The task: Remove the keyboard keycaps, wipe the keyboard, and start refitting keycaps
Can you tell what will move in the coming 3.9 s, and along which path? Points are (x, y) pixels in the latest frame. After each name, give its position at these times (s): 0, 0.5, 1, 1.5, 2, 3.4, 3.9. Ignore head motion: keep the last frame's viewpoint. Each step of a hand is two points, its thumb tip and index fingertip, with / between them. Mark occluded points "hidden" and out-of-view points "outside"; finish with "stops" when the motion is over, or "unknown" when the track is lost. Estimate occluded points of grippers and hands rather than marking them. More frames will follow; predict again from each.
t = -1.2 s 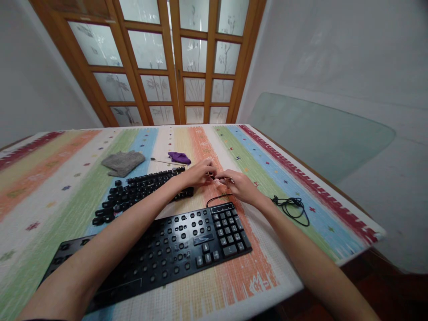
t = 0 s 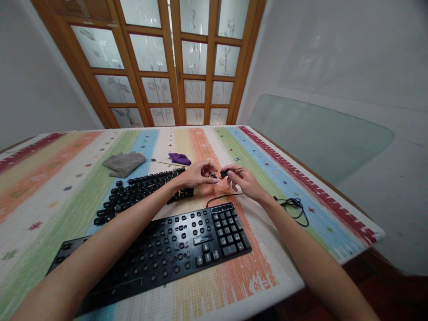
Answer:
left hand: (218, 183)/(217, 174) (216, 180)/(213, 178) (215, 179)/(216, 176) (215, 178)/(215, 173) (217, 172)/(212, 174) (215, 173)/(212, 171) (214, 175)/(213, 173)

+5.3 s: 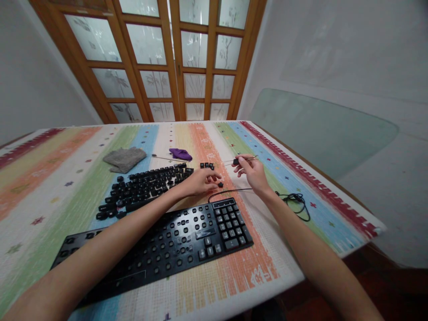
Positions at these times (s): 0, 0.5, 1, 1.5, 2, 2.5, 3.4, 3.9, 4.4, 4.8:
wire keycap puller: (237, 161) (241, 159) (245, 157) (244, 158) (240, 162) (226, 204) (212, 242) (208, 216) (203, 243) (199, 263)
black keycap: (220, 185) (221, 182) (215, 172) (212, 172) stops
black arrow keycap: (208, 241) (208, 241) (208, 241) (208, 241) (208, 241) (208, 241) hidden hidden (196, 250) (190, 265)
left hand: (218, 187)/(222, 182) (219, 184)/(223, 185) (214, 175)/(218, 174) (213, 175)/(215, 173) (203, 175)/(205, 173) (185, 264)/(197, 249) (199, 275)/(206, 253) (200, 276)/(205, 253) (191, 272)/(187, 248) (190, 281)/(188, 260)
right hand: (238, 157)/(236, 160) (244, 154)/(242, 156) (248, 152)/(246, 154) (247, 153)/(245, 155) (242, 157)/(241, 159) (221, 201)/(220, 209) (210, 249)/(205, 248) (201, 210)/(207, 221) (204, 241)/(199, 244) (207, 261)/(196, 265)

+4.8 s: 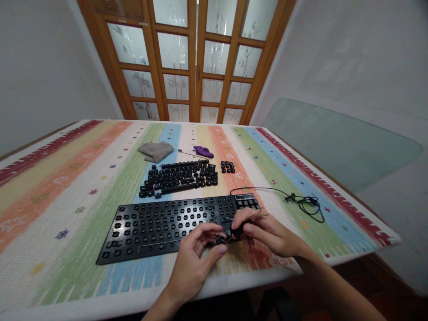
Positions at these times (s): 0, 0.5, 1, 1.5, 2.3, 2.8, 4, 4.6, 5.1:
wire keycap puller: (237, 230) (241, 231) (238, 229) (233, 231) (233, 227) (243, 225) (241, 203) (251, 198) (249, 199)
black arrow keycap: (220, 239) (221, 239) (220, 238) (219, 238) hidden hidden (228, 175) stops
left hand: (226, 245)/(221, 233) (224, 248)/(222, 237) (222, 246)/(217, 234) (222, 244)/(222, 233) (217, 239)/(223, 230) (203, 235)/(207, 230) (230, 178)/(229, 177) (226, 180)/(230, 177) (238, 212)/(238, 197)
right hand: (244, 229)/(234, 232) (248, 228)/(238, 231) (244, 226)/(235, 229) (239, 228)/(228, 230) (233, 227)/(225, 228) (241, 224)/(243, 237) (237, 199)/(237, 211) (252, 192)/(246, 202) (250, 197)/(242, 199)

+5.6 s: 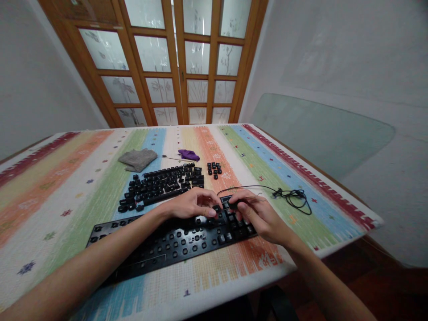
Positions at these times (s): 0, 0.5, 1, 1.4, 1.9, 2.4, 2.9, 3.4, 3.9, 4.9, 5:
wire keycap puller: (234, 206) (233, 207) (227, 209) (237, 210) (233, 224) (218, 224) (230, 183) (225, 174) (226, 175) stops
black arrow keycap: (219, 218) (218, 209) (218, 205) (214, 200) (212, 184) (210, 181) (212, 182) hidden hidden hidden hidden
black arrow keycap: (221, 238) (221, 238) (221, 238) (221, 238) (221, 238) (222, 214) (222, 195) (219, 180) stops
left hand: (219, 218)/(221, 210) (227, 212)/(221, 202) (222, 205)/(221, 208) (215, 200)/(212, 201) (214, 187)/(209, 185) (211, 184)/(207, 183) (214, 184)/(208, 183) (214, 183)/(210, 181) (212, 185)/(210, 183) (219, 182)/(216, 183) (219, 181)/(217, 182)
right hand: (238, 205)/(231, 206) (238, 208)/(230, 205) (233, 216)/(222, 209) (239, 213)/(232, 210) (233, 221)/(236, 237) (215, 230)/(215, 234) (226, 183)/(228, 192) (223, 175)/(220, 176) (224, 176)/(221, 177) (224, 181)/(220, 179) (225, 181)/(221, 178)

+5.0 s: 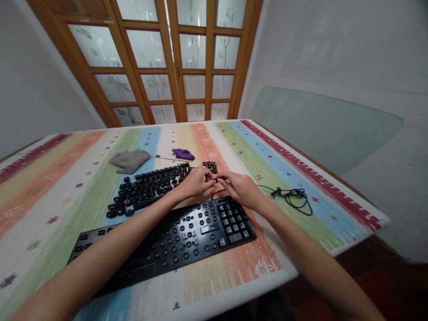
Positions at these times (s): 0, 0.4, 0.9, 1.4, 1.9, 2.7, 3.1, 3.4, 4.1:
wire keycap puller: (221, 179) (232, 174) (235, 199) (238, 223) (231, 246) (224, 212) (231, 194) (227, 178) (229, 180)
black arrow keycap: (223, 242) (223, 242) (223, 242) (223, 242) (223, 242) (223, 242) (225, 210) (220, 182) (220, 181)
left hand: (213, 182)/(211, 183) (212, 183)/(210, 184) (211, 181)/(210, 182) (211, 182)/(208, 183) (211, 182)/(209, 182) (209, 183)/(209, 181) (211, 182)/(210, 182) (211, 183)/(212, 181) (223, 187)/(225, 179)
right hand: (219, 182)/(215, 179) (226, 175)/(224, 176) (233, 199)/(234, 209) (233, 224)/(238, 237) (227, 255)/(223, 254) (216, 211)/(221, 224) (224, 193)/(230, 208) (223, 179)/(221, 183) (227, 182)/(221, 182)

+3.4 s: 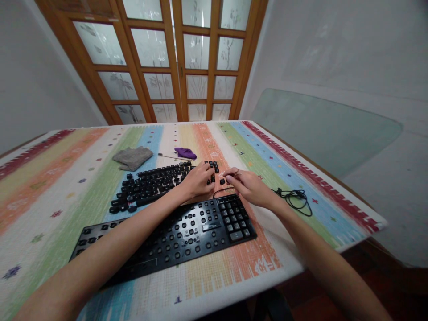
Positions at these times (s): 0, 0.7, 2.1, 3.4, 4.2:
wire keycap puller: (229, 177) (231, 179) (237, 175) (244, 173) (243, 174)
left hand: (213, 182)/(213, 180) (224, 186)/(227, 179) (224, 182)/(225, 183) (218, 178)/(218, 180) (218, 181)/(219, 181)
right hand: (226, 177)/(223, 181) (229, 181)/(224, 181) (236, 172)/(232, 175) (244, 167)/(240, 171) (244, 167)/(240, 171)

